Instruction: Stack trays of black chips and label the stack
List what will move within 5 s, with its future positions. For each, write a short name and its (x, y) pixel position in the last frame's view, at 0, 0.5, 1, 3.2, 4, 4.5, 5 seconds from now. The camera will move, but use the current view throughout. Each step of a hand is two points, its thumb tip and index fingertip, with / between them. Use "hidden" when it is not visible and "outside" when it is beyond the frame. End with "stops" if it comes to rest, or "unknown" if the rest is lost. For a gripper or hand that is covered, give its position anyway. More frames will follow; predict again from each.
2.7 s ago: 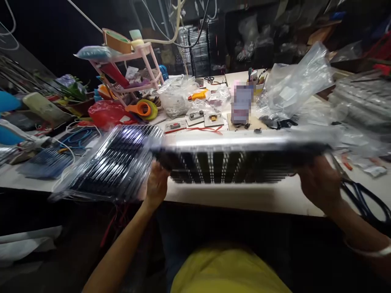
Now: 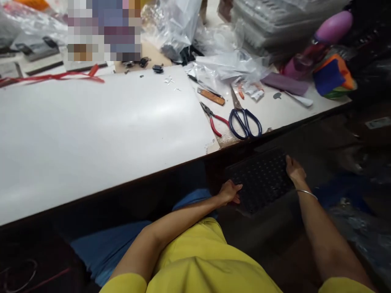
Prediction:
clear tray of black chips: outside outside outside (98, 179) (74, 147) (50, 146) (39, 146)
clear plastic tray lid: outside outside outside (116, 171) (114, 143) outside outside
red plastic ribbon: (52, 78) (52, 78) (52, 78) outside outside stops
left hand: (241, 185)/(240, 186) (200, 209)/(191, 215) unknown

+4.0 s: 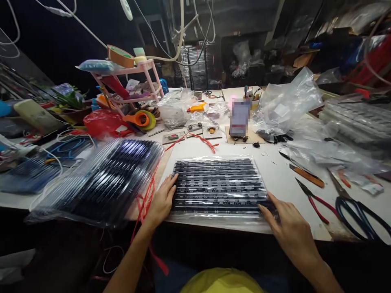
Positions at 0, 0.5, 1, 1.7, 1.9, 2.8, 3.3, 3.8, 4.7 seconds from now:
clear tray of black chips: (219, 187) (222, 187) (216, 185) (219, 185) (219, 185) (219, 185) (220, 186) (221, 186) (227, 218)
clear plastic tray lid: (219, 185) (168, 180) (106, 174) (111, 174) stops
right hand: (262, 205)/(264, 190) (286, 198)/(282, 182) (258, 201)/(258, 179) (255, 209)/(253, 184) (268, 202)/(268, 178) (252, 195)/(250, 184) (274, 199)/(268, 185) (242, 222)/(229, 208) (308, 243)/(302, 228)

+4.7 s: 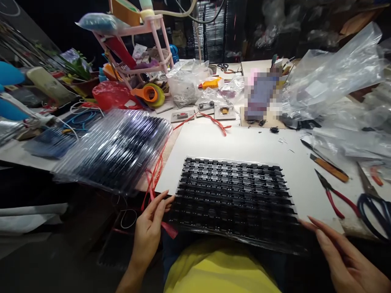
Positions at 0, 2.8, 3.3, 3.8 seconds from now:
clear tray of black chips: (233, 199) (226, 184) (222, 183) (222, 180)
left hand: (164, 201)/(166, 191) (178, 168)/(180, 157) (176, 172)/(174, 162) unknown

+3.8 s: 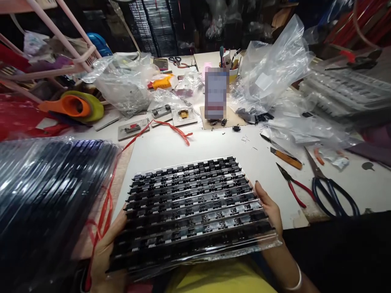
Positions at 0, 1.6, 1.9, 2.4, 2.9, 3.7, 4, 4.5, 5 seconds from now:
clear tray of black chips: (191, 210) (204, 205) (194, 202) (192, 203) (196, 200) (192, 199) (189, 198) stops
right hand: (253, 181)/(243, 170) (250, 189)/(239, 186) (247, 183)/(237, 179) (247, 181)/(234, 180) (247, 184)/(242, 178) (247, 185)/(242, 181) (249, 182)/(243, 171) (255, 186)/(246, 172) (255, 186)/(246, 180)

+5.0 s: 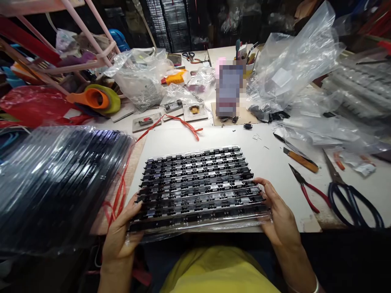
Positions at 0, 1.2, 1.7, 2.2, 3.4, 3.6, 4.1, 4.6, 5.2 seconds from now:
clear tray of black chips: (197, 188) (198, 189) (195, 183) (194, 178) (197, 177) (198, 177) (201, 182) (201, 181) (199, 179)
left hand: (140, 205)/(140, 189) (136, 210)/(140, 192) (141, 209)/(138, 184) (139, 206)/(135, 185) (142, 204)/(140, 186) (143, 204)/(141, 187) (143, 208)/(143, 187) (141, 209)/(144, 188) (134, 209)/(145, 199)
right hand: (265, 185)/(255, 178) (265, 184)/(253, 172) (257, 183)/(251, 173) (259, 181)/(252, 171) (261, 184)/(252, 175) (261, 184)/(252, 173) (266, 190)/(257, 175) (265, 190)/(258, 174) (262, 188)/(256, 174)

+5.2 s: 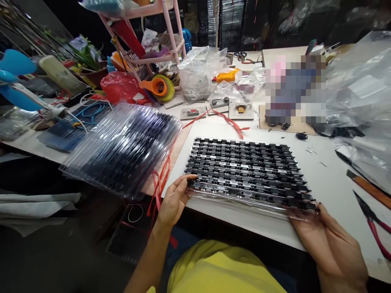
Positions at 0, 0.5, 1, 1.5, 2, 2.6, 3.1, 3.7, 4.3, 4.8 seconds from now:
clear tray of black chips: (246, 173) (243, 170) (244, 167) (245, 166) (245, 167) (241, 164) stops
left hand: (187, 180)/(194, 175) (190, 180)/(193, 177) (191, 176)/(192, 173) (191, 177)/(190, 172) (190, 178)/(188, 165) (182, 177)/(185, 164) (185, 176)/(190, 171) (178, 175)/(188, 177) (177, 174)/(187, 174) (174, 173)/(188, 169)
right hand: (316, 202)/(311, 185) (317, 200)/(311, 186) (323, 200)/(313, 182) (321, 201)/(313, 188) (318, 201)/(313, 189) (318, 201)/(303, 196) (321, 200)/(306, 195) (322, 202)/(307, 200) (329, 208)/(303, 202) (336, 209)/(306, 204)

